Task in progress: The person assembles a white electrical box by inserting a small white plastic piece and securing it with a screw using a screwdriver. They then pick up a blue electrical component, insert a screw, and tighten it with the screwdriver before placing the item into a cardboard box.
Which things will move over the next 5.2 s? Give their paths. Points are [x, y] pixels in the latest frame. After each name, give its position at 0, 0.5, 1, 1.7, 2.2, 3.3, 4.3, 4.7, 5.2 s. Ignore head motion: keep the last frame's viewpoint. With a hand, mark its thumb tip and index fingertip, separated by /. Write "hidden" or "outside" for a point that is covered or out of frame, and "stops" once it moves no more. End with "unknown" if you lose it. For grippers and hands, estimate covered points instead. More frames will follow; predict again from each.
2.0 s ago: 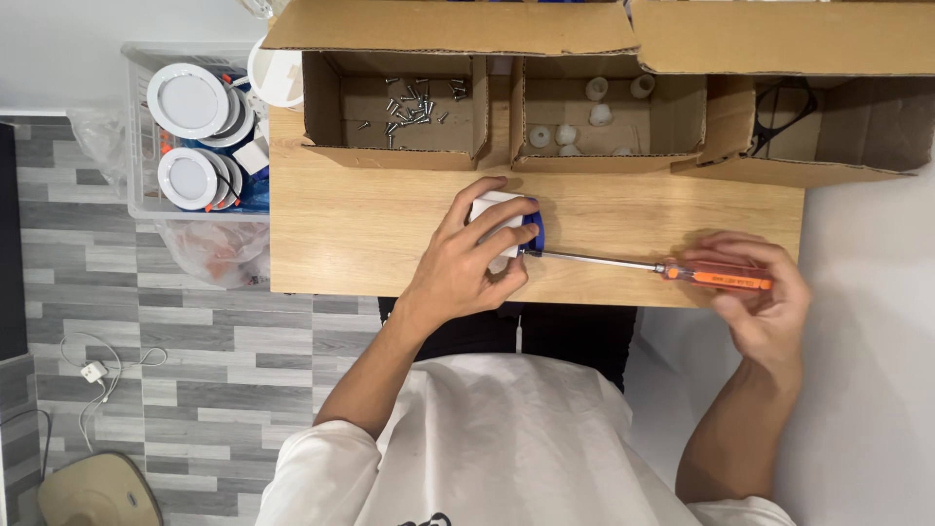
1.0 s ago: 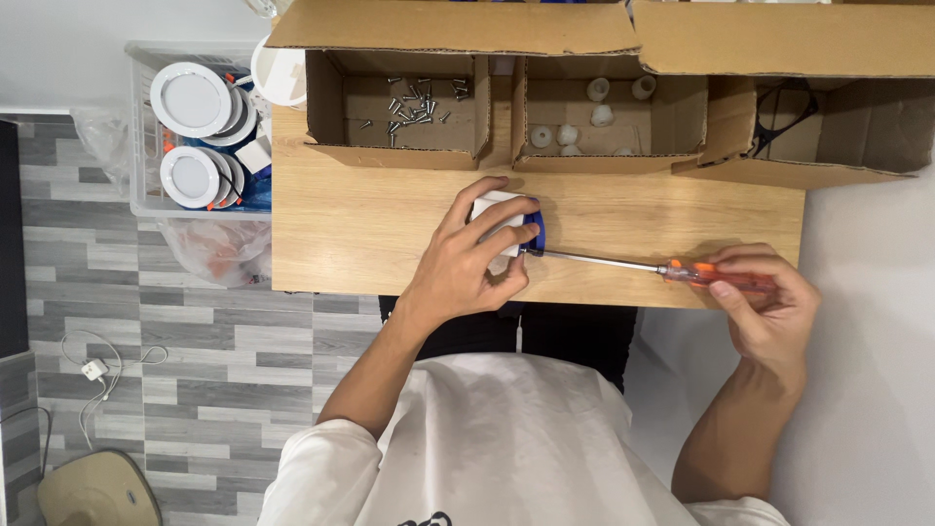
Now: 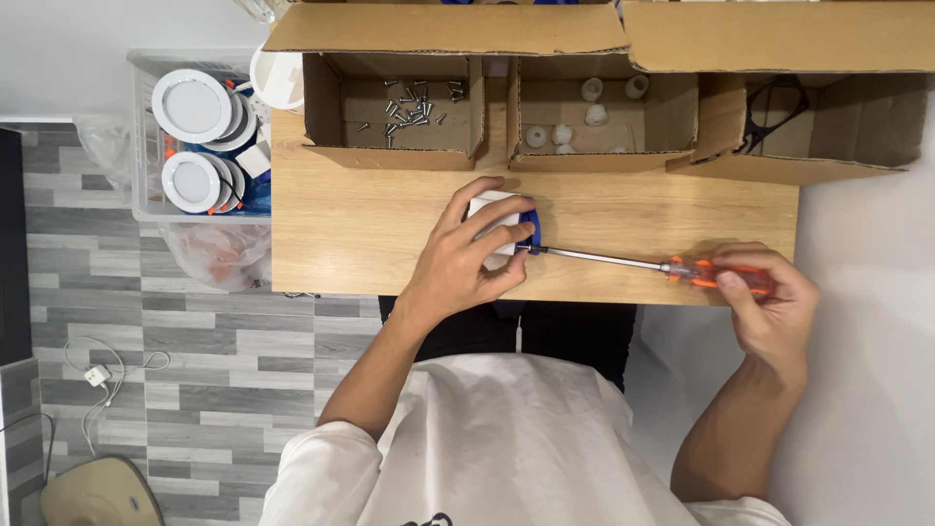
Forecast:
orange-handled screwdriver: [660, 266] [668, 276] [676, 268] [668, 233] [661, 220] stops
white electrical box: [494, 222] [501, 228] [500, 227] [500, 227] [504, 227] [478, 212] [469, 210] stops
blue and black flip-lid socket: [530, 228] [532, 230] [532, 232] [532, 232] [535, 230] [561, 238] [589, 266] [582, 262] [562, 246]
black rubber gasket: hidden hidden hidden hidden hidden [555, 239] [589, 267] [585, 265] [643, 265]
left hand: [522, 245]/[527, 234] [528, 270]/[525, 230] [503, 260]/[501, 254] [426, 122]/[381, 81] [525, 233]/[519, 186] [502, 246]/[492, 209] [567, 243]/[604, 225] [564, 248]/[597, 227] [533, 233]/[571, 216]
right hand: [724, 270]/[720, 264] [738, 290]/[735, 281] [748, 285]/[747, 278] [697, 265]/[719, 250] [658, 243]/[683, 229] [542, 265]/[565, 201] [593, 274]/[594, 259] [598, 266]/[590, 267] [674, 272]/[670, 265]

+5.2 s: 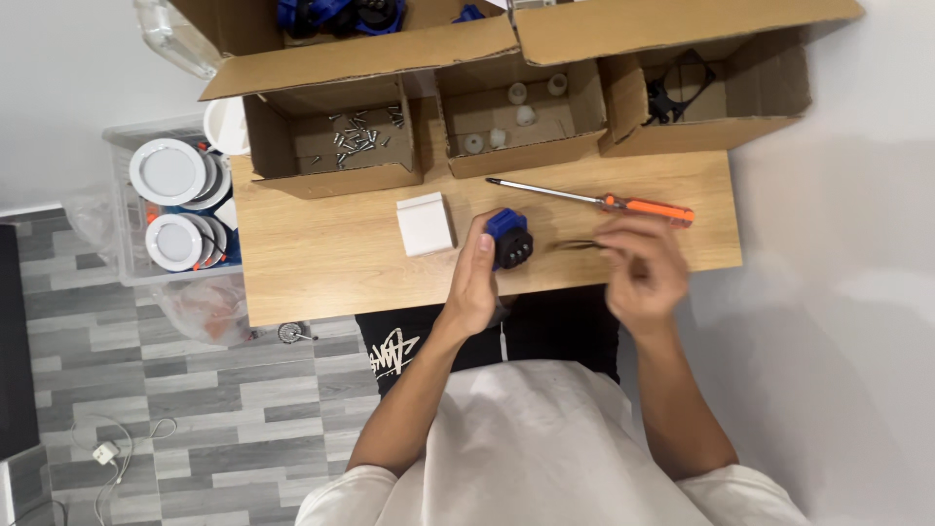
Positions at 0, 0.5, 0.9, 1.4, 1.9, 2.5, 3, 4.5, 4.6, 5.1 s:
orange-handled screwdriver: [593, 199] [593, 199] [593, 199] [593, 199] [591, 215] [557, 287] [555, 299] [542, 286] [542, 297] [543, 295]
blue and black flip-lid socket: [508, 240] [515, 234] [530, 232] [524, 234] [501, 229] stops
black rubber gasket: [580, 244] [646, 180] [742, 80] hidden hidden hidden hidden hidden hidden hidden
left hand: [479, 232]/[515, 212] [493, 231]/[522, 209] [525, 249]/[524, 203] [545, 263]/[514, 209] [543, 245]/[516, 200] [531, 242]/[507, 205] [527, 240]/[508, 205] stops
right hand: [608, 245]/[605, 239] [675, 174]/[688, 164] [760, 88]/[756, 84] [627, 184]/[639, 174] [600, 224]/[590, 214] [579, 316]/[558, 283] [566, 316]/[549, 283] [556, 313]/[539, 279] [553, 314]/[535, 281] [555, 321]/[537, 290]

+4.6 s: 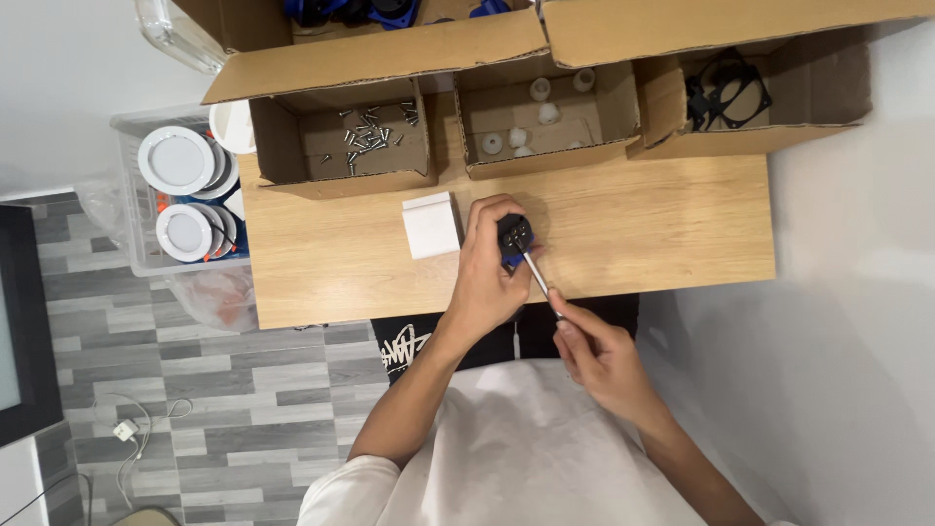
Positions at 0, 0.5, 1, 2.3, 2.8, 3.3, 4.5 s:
orange-handled screwdriver: [557, 311] [558, 309] [558, 304] [659, 279] [634, 223] stops
blue and black flip-lid socket: [514, 240] [515, 242] [518, 242] [530, 253] [526, 266] [518, 258] [524, 272]
left hand: [539, 248]/[521, 214] [542, 246]/[521, 213] [543, 248]/[526, 213] [551, 277]/[537, 213] [513, 267]/[549, 243] [479, 228]/[538, 224] [479, 237]/[520, 285]
right hand: [568, 327]/[549, 293] [569, 334]/[552, 302] [569, 332]/[550, 298] [664, 285]/[657, 268] [632, 222]/[611, 216] [536, 286]/[543, 238] [552, 199]/[529, 227]

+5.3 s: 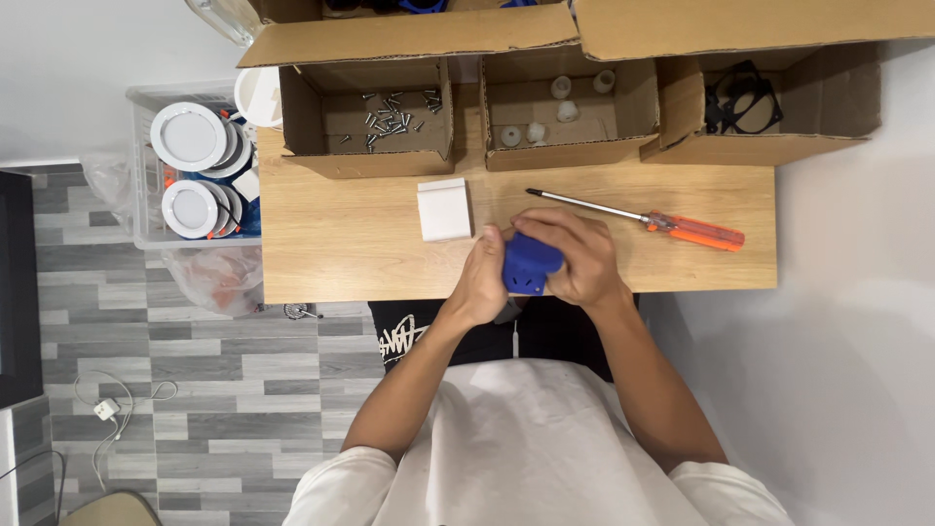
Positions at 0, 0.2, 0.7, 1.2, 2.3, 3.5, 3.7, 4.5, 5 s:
blue and black flip-lid socket: [530, 263] [535, 258] [535, 256] [531, 266] [512, 242] [537, 217] stops
left hand: [489, 223]/[534, 257] [494, 219]/[539, 269] [492, 212]/[538, 266] [489, 225]/[532, 272] [478, 224]/[531, 217] [529, 238]/[541, 220] [529, 242]/[533, 238] [534, 235]/[514, 207] [534, 246]/[514, 237]
right hand: [549, 260]/[513, 225] [562, 229]/[524, 230] [564, 222]/[533, 235] [564, 272]/[516, 224] [523, 282]/[519, 200] [561, 218]/[551, 178] [537, 230]/[548, 184] [541, 235]/[556, 185] [528, 238]/[559, 196]

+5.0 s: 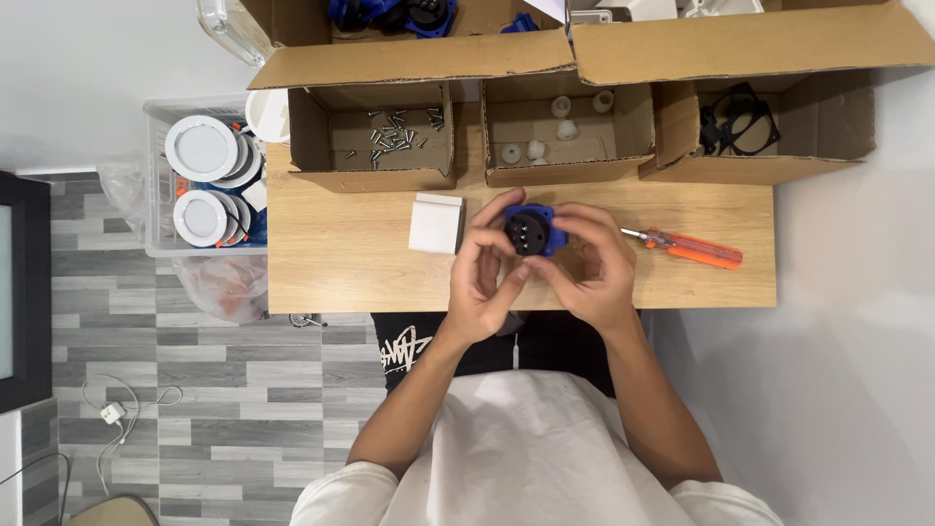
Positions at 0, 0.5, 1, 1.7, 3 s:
white electrical box: [437, 222] [437, 222] [437, 222] [437, 222] [486, 246]
blue and black flip-lid socket: [532, 231] [516, 248] [480, 265] hidden hidden
left hand: [532, 264]/[512, 254] [552, 279]/[503, 238] [521, 266]/[508, 231] outside [507, 290]/[473, 239]
right hand: [527, 255]/[558, 215] [530, 263]/[528, 240] [516, 276]/[523, 241] [517, 261]/[517, 248] [492, 289]/[505, 206]

